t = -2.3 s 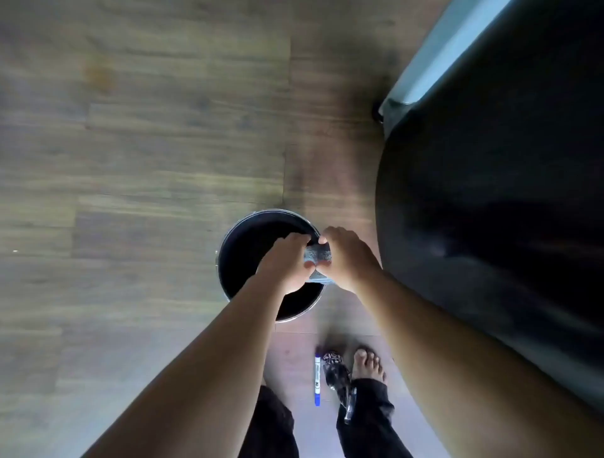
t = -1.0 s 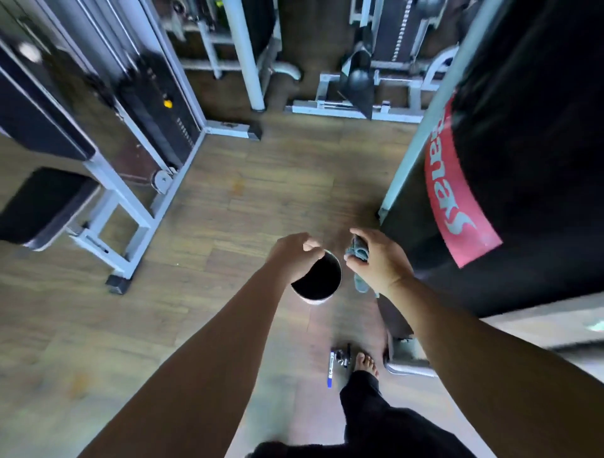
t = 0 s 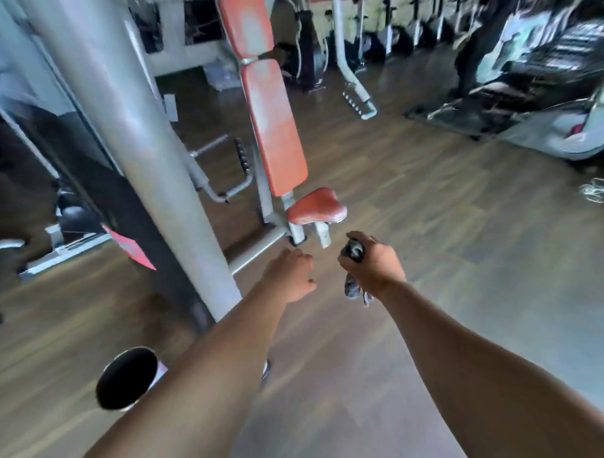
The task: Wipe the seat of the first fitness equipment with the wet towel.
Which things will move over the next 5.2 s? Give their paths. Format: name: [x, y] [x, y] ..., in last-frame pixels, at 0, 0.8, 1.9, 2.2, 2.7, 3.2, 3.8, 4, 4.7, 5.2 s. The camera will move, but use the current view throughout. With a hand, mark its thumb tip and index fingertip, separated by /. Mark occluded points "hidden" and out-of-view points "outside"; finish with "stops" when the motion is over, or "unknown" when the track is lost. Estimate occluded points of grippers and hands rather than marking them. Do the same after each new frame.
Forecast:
folded gray towel: [355, 269] [380, 163] [328, 199] [324, 203] [320, 200] [317, 201] [312, 192] [318, 198] stops
left hand: [315, 282]/[313, 266] [347, 181]/[344, 180] [319, 208]/[313, 207] [316, 207]/[306, 206] stops
right hand: [341, 260]/[346, 237] [371, 159]/[372, 150] [325, 198]/[324, 194] [325, 203]/[319, 200] [323, 200]/[319, 195] [321, 200]/[316, 196] [315, 192]/[312, 187] [322, 197]/[318, 192] stops

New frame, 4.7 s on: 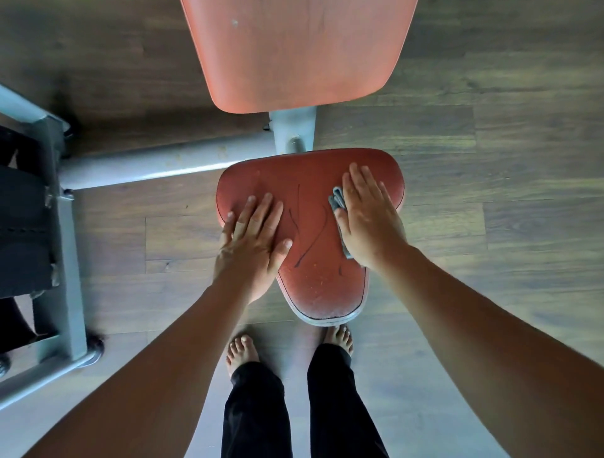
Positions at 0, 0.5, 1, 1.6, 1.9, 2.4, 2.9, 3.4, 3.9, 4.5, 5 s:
folded gray towel: [340, 212] [332, 201] [314, 195] [280, 237] [281, 172] [241, 169] [231, 199] [228, 228] [263, 244] [257, 226] [293, 236]
left hand: [285, 238]/[276, 202] [285, 238]/[275, 202] [284, 239]/[273, 202] [268, 228]/[256, 194] [262, 226]/[250, 192] [243, 228]/[215, 194] [243, 241]/[210, 210] [248, 246]/[211, 214] [264, 257]/[216, 223] [278, 290]/[253, 251] [286, 298]/[269, 262]
right hand: [343, 208]/[353, 176] [338, 209]/[353, 177] [316, 207]/[331, 174] [287, 245]/[292, 212] [286, 181]/[294, 148] [246, 177]/[245, 145] [236, 207]/[222, 171] [234, 235]/[217, 201] [263, 244]/[248, 211] [264, 232]/[259, 196] [297, 238]/[301, 201]

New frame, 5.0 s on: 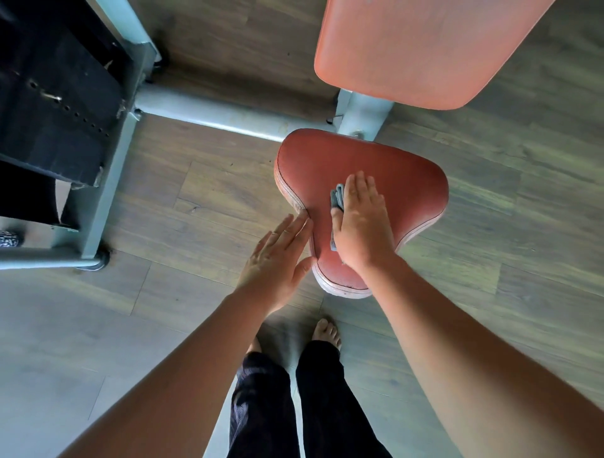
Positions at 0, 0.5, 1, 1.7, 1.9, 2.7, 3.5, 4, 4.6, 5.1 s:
folded gray towel: [337, 206] [352, 239] [365, 236] [381, 239] [393, 250] [396, 262] [409, 250] [428, 230] [410, 241] [398, 273]
left hand: [311, 255]/[308, 219] [329, 249]/[327, 215] [355, 239]/[357, 209] [358, 257]/[365, 219] [362, 265]/[371, 224] [379, 251]/[392, 225] [380, 255]/[392, 222] stops
right hand: [340, 207]/[355, 178] [355, 242]/[368, 214] [370, 234]/[381, 209] [386, 241]/[397, 211] [396, 256]/[409, 226] [406, 267]/[418, 244] [409, 260]/[427, 238] [423, 239]/[451, 227] [407, 251]/[426, 232] [406, 272]/[415, 252]

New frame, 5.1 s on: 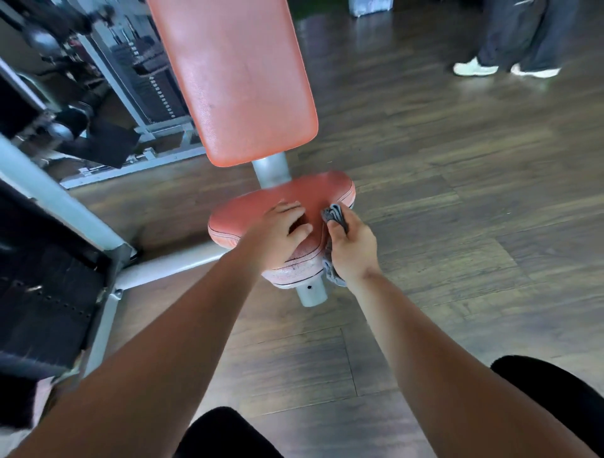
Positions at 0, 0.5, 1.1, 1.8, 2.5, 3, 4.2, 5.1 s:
folded gray towel: [332, 231] [272, 200] [216, 267] [241, 251] [245, 257] [252, 265] [247, 263] outside
left hand: [308, 224]/[304, 207] [271, 184]/[280, 172] [208, 258]/[210, 248] [242, 263]/[228, 248] [247, 267]/[231, 252] [257, 273]/[236, 259] [249, 266]/[237, 248] outside
right hand: [332, 223]/[331, 207] [264, 170]/[248, 177] [262, 243]/[249, 232] [257, 243]/[249, 234] [257, 242]/[250, 234] [260, 240]/[251, 234] [260, 239]/[249, 232] outside

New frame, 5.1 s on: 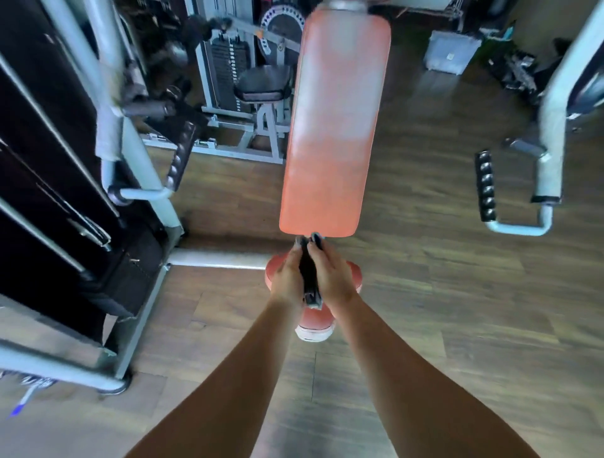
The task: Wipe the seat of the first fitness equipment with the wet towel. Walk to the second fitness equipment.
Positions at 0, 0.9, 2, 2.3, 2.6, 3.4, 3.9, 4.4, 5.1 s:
folded gray towel: [310, 271] outside outside outside outside [536, 22] [486, 4] outside outside
left hand: [302, 248]/[313, 249] outside/[585, 307] outside outside [587, 84]/[579, 83] [506, 31]/[501, 31] [463, 11]/[458, 12] outside outside
right hand: [308, 245]/[303, 244] outside outside outside outside [532, 14]/[531, 15] outside outside outside

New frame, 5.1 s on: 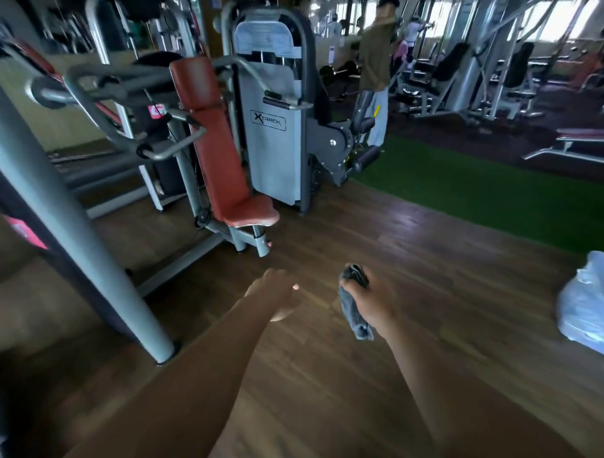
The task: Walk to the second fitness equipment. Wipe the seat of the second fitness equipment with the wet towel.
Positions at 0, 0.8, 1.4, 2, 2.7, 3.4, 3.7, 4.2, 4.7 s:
folded gray towel: [354, 302] [300, 180] [274, 178] [267, 204] [249, 204] [255, 206] [254, 202] [255, 207] [250, 212]
left hand: [298, 296]/[299, 289] [275, 189]/[272, 193] [255, 190]/[254, 191] [253, 212]/[247, 208] [253, 214]/[243, 213] [253, 214]/[243, 213] [253, 213]/[242, 213] [251, 213]/[241, 213] [244, 218]/[233, 216]
right hand: [339, 279]/[340, 269] [292, 172]/[292, 171] [267, 173]/[266, 173] [260, 203]/[260, 201] [253, 205]/[250, 201] [258, 206]/[254, 202] [257, 203]/[255, 197] [257, 208]/[254, 203] [253, 212]/[248, 208]

